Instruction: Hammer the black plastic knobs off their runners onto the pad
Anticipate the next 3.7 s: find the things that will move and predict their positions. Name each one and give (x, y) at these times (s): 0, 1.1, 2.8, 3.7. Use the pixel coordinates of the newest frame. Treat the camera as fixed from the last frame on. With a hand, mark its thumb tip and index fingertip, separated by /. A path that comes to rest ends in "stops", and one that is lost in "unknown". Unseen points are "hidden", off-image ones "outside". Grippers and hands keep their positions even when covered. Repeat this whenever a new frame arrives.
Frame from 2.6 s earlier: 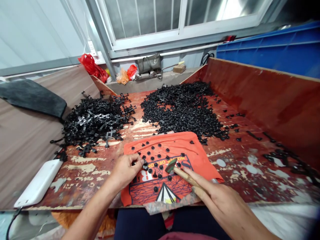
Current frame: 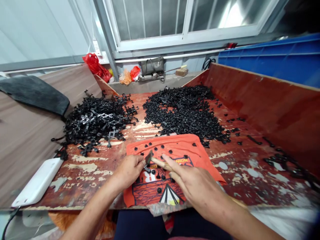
small wooden-handled hammer: (164, 166) (162, 217) hidden (157, 153)
black plastic runner with knobs: (142, 164) (150, 190) (130, 168) (132, 173)
left hand: (145, 161)/(140, 170) (146, 179)/(154, 181) (136, 154)/(131, 166) (138, 157)/(134, 168)
right hand: (174, 172)/(163, 155) (165, 203)/(160, 209) unknown

